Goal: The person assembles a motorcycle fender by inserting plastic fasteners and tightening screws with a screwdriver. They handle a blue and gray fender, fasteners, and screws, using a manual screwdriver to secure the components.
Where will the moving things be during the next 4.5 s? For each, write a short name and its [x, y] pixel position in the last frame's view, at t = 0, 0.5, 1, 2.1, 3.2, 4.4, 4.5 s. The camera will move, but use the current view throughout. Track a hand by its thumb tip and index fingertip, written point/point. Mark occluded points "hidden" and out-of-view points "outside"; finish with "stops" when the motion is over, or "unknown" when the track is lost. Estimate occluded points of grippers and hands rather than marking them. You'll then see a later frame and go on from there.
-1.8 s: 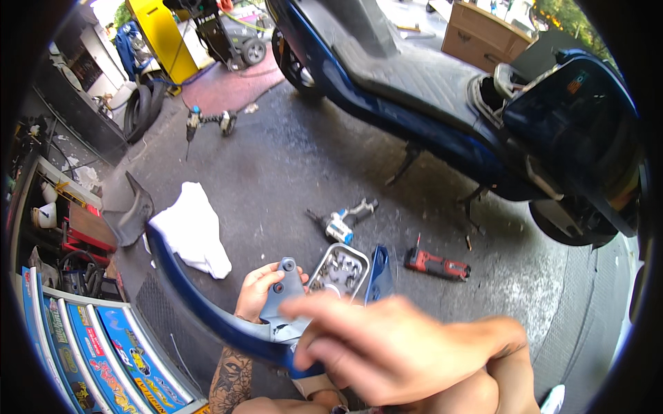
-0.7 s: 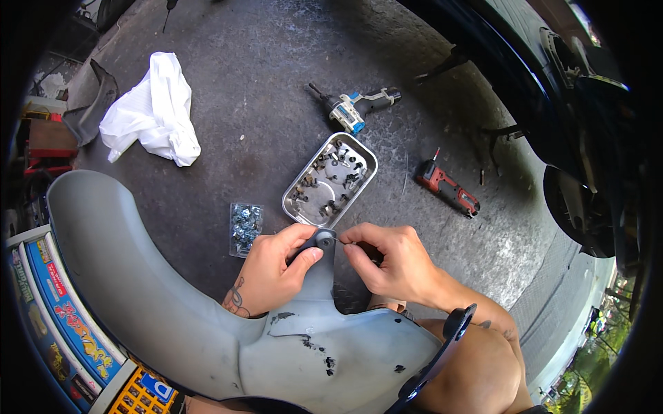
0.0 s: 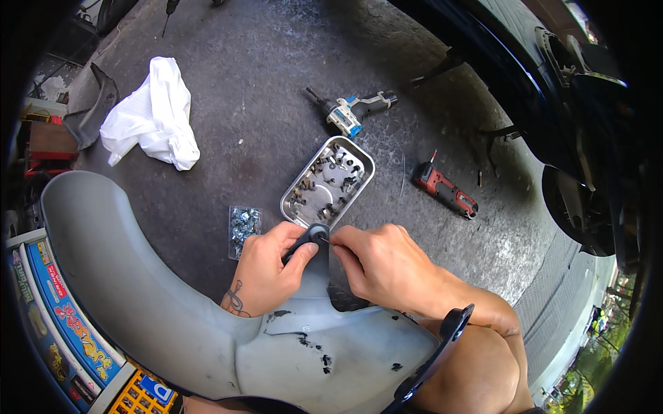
blue and gray motorcycle fender: [238, 345] [233, 342] [235, 341] [229, 345] [223, 345] [313, 343] [312, 341]
awl with dark rounded handle: [331, 241] [348, 226] [363, 211] [363, 211] [370, 179] [414, 262] [406, 264]
left hand: [312, 248]/[307, 235] [307, 241]/[298, 232] [310, 237]/[304, 223] [325, 235]/[324, 214] [307, 217]/[317, 174] [331, 276]/[341, 251] [329, 279]/[339, 254]
right hand: [341, 253]/[340, 248] [334, 245]/[336, 241] [345, 218]/[342, 208] [340, 225]/[333, 204] [338, 182]/[338, 175] [393, 269]/[382, 258] [386, 273]/[380, 263]

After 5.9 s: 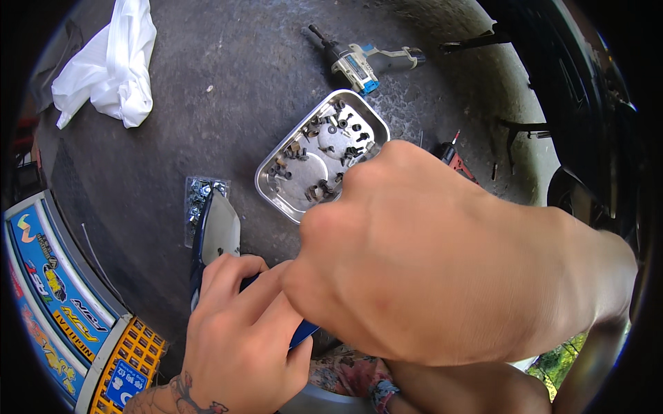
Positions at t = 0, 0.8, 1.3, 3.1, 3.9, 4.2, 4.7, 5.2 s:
blue and gray motorcycle fender: [300, 333] [276, 342] [275, 310] [270, 326] [265, 326] [260, 325] [260, 339] [273, 344]
awl with dark rounded handle: hidden hidden hidden hidden hidden hidden [416, 362] [450, 343]
left hand: [302, 326]/[308, 299] [302, 339]/[299, 297] [292, 344]/[288, 304] [296, 354]/[297, 328] [290, 351]/[276, 320] [284, 353]/[271, 322] [304, 362]/[293, 337] [322, 363]/[314, 343]
right hand: [353, 302]/[381, 283] [331, 332]/[361, 319] [377, 354]/[387, 332] [383, 361]/[402, 338] [351, 358]/[368, 342] [333, 349]/[343, 334] [351, 382]/[372, 369] [383, 366]/[413, 359]

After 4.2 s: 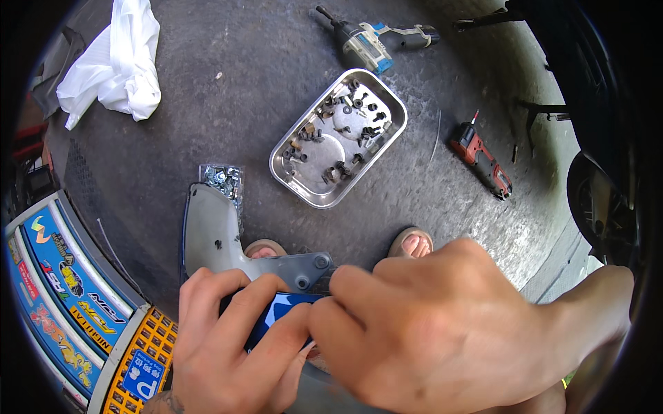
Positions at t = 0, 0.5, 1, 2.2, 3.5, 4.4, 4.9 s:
blue and gray motorcycle fender: [272, 314] [271, 328] [285, 333] [289, 333] [303, 341] [303, 328] [290, 311]
awl with dark rounded handle: hidden [433, 356] [470, 337] [451, 362] [474, 363] [459, 364] [467, 350]
left hand: [297, 342]/[284, 310] [317, 352]/[305, 327] [336, 353]/[327, 333] [335, 340]/[325, 322] [348, 353]/[335, 338] [343, 338]/[340, 315] [324, 330]/[331, 306]
right hand: [347, 340]/[358, 324] [364, 376]/[387, 362] [399, 359]/[430, 353] [376, 363]/[391, 363] [404, 389]/[419, 377] [387, 376]/[398, 360] [392, 361]/[412, 359]

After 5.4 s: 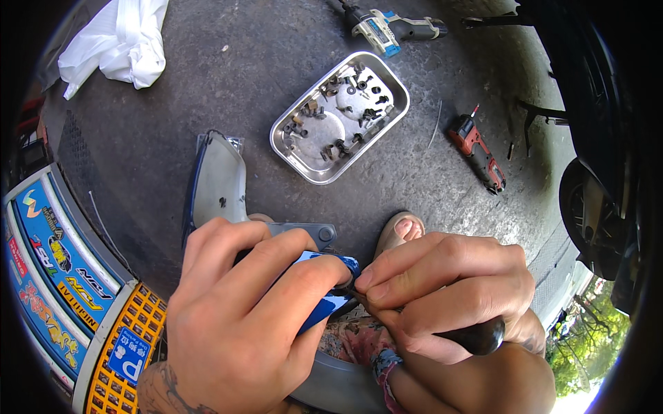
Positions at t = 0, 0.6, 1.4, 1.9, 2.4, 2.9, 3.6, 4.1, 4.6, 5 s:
blue and gray motorcycle fender: [282, 282] [293, 271] [294, 287] [305, 306] [302, 300] [302, 292] [302, 292] [295, 297] [311, 310] [305, 313]
awl with dark rounded handle: [458, 331] [445, 329] [484, 259] [453, 240] [470, 280] [482, 323] [456, 325] [506, 300] [482, 275] [464, 224]
left hand: [321, 306]/[328, 274] [326, 306]/[336, 266] [326, 309]/[344, 287] [334, 323]/[351, 303] [334, 317]/[344, 294] [329, 318]/[345, 290] [328, 314]/[337, 293] [330, 320]/[340, 305] [349, 318]/[355, 311] [359, 323]/[362, 306]
right hand: [379, 338]/[404, 335] [375, 322]/[393, 321] [424, 296]/[453, 279] [394, 311]/[411, 270] [382, 332]/[403, 299] [386, 325]/[437, 317] [401, 325]/[408, 312] [418, 322]/[462, 313] [407, 315]/[440, 263] [399, 310]/[426, 154]

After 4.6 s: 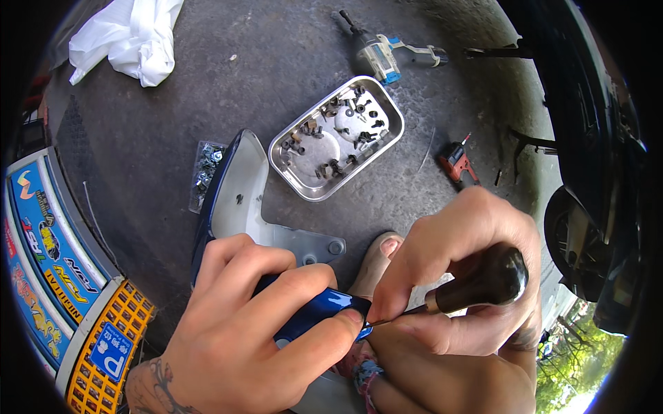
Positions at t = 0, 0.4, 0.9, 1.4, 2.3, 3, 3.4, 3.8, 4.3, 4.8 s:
blue and gray motorcycle fender: [302, 319] [298, 321] [299, 308] [303, 299] [297, 287] [294, 305] [297, 313] [300, 319] [302, 316] [301, 314]
awl with dark rounded handle: [458, 294] [443, 251] [453, 274] [442, 281] [413, 316] [414, 344] [435, 342] [443, 348] [487, 327] [457, 299]
left hand: [336, 328]/[343, 321] [345, 333]/[351, 316] [326, 328]/[340, 316] [307, 322]/[329, 307] [297, 323]/[315, 298] [318, 329]/[332, 307] [330, 334]/[340, 316] [328, 326]/[339, 323] [333, 336]/[335, 323] [332, 334]/[337, 322]
right hand: [391, 326]/[422, 282] [384, 320]/[416, 192] [390, 315]/[452, 233] [384, 307]/[453, 244] [376, 309]/[400, 315] [397, 367]/[409, 344] [405, 332]/[427, 339] [406, 340]/[442, 340] [430, 363]/[518, 286] [388, 339]/[453, 280]

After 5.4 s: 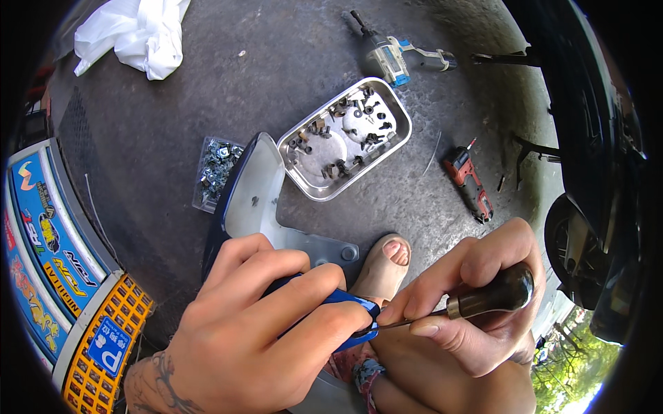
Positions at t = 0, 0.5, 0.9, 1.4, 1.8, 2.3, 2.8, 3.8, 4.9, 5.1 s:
blue and gray motorcycle fender: [311, 310] [311, 319] [307, 314] [312, 300] [276, 316] [354, 363] [420, 287] [442, 250] [327, 360] [329, 361]
awl with dark rounded handle: [471, 302] [465, 284] [458, 308] [444, 255] [483, 241] [605, 204] [412, 409] [342, 345] [490, 340] [492, 328]
left hand: [346, 333]/[349, 316] [348, 335]/[355, 320] [341, 334]/[346, 312] [329, 323]/[347, 302] [320, 347]/[319, 284] outside/[225, 387] [203, 228]/[226, 291] [280, 138]/[282, 228] [391, 364]/[405, 294] [390, 367]/[400, 289]
right hand: [411, 342]/[482, 273] [415, 315]/[464, 246] [397, 329]/[462, 275] [397, 304]/[442, 236] [444, 278]/[474, 209] [572, 225]/[598, 203] [415, 371]/[429, 364] [341, 296]/[335, 310] [396, 316]/[436, 326] [392, 315]/[434, 317]

